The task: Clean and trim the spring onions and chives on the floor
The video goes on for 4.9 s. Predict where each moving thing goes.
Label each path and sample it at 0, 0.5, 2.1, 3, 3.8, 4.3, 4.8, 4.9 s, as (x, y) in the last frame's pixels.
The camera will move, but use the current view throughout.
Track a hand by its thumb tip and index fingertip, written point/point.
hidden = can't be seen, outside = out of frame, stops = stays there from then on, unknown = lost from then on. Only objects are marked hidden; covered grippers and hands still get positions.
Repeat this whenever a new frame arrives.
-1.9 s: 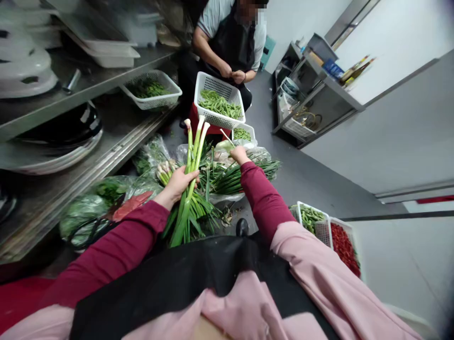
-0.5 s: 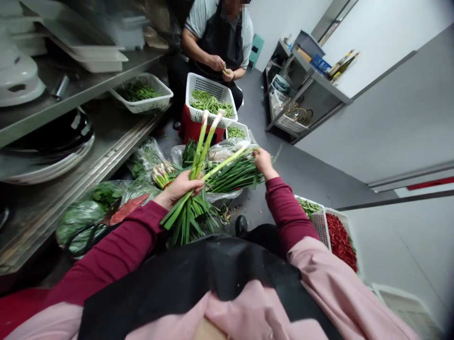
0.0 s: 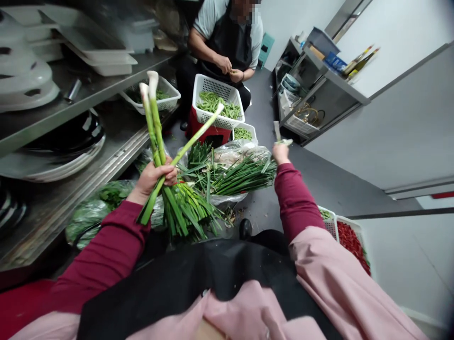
bunch of long spring onions: (160, 168) (168, 170) (176, 169) (207, 184) (211, 174) (175, 169) (193, 178) (194, 178)
left hand: (178, 170)/(168, 169) (183, 169)/(173, 167) (192, 174)/(182, 173) (208, 179)/(215, 171) (202, 174)/(202, 171) (187, 168)/(185, 169) (195, 173)/(200, 169) (198, 175)/(203, 173)

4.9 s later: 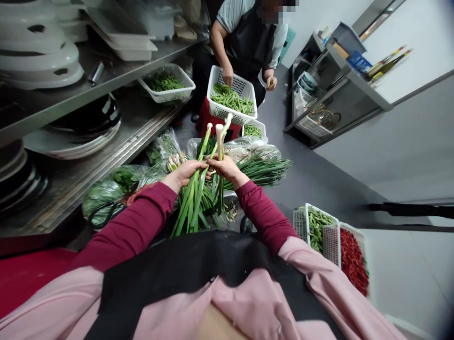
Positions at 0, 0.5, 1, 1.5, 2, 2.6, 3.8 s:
bunch of long spring onions: (204, 170) (213, 178) (218, 171) (217, 171) (215, 171) (214, 173) (198, 174)
left hand: (209, 167)/(213, 166) (222, 173)/(218, 173) (223, 171)/(222, 170) (224, 169)/(225, 168) (220, 169)/(218, 172) (222, 169)/(220, 173) (209, 169)/(208, 174)
right hand: (207, 159)/(209, 161) (217, 159)/(222, 166) (230, 152)/(234, 154) (226, 158)/(225, 156) (229, 151)/(226, 151) (234, 151)/(235, 154) (231, 144)/(233, 147)

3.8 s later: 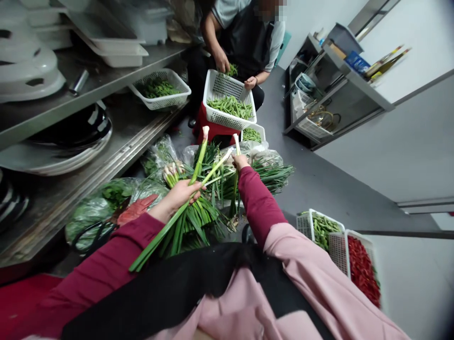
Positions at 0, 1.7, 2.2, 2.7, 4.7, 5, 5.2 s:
bunch of long spring onions: (194, 186) (227, 182) (227, 175) (197, 183) outside outside hidden
left hand: (205, 183)/(205, 188) (214, 186)/(215, 187) (209, 189)/(209, 195) (196, 185)/(193, 191) unknown
right hand: (230, 152)/(231, 155) (235, 178)/(234, 178) unknown

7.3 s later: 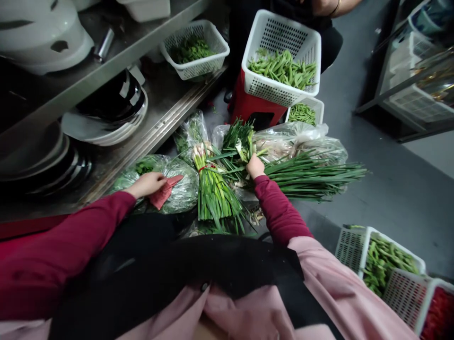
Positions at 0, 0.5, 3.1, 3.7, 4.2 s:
clear plastic bag: hidden hidden (264, 191) (264, 196) (266, 212)
left hand: (167, 181)/(165, 184) (222, 190)/(221, 191) unknown
right hand: (251, 164)/(252, 160) (230, 180)/(230, 180) (291, 205)/(288, 204) (271, 218)/(267, 212) (282, 246)/(274, 235)

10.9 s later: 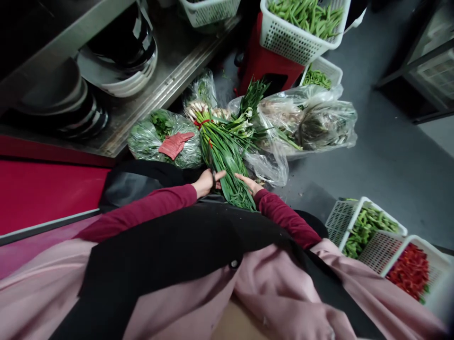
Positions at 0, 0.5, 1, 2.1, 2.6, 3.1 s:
large tied bundle of chives: (223, 159) (224, 156) (224, 152) (241, 151) stops
black-handled scissors: (214, 178) (226, 165) (229, 157) hidden (208, 179) (214, 175)
left hand: (224, 172)/(219, 176) (227, 179)/(225, 177) (232, 169)/(227, 168) unknown

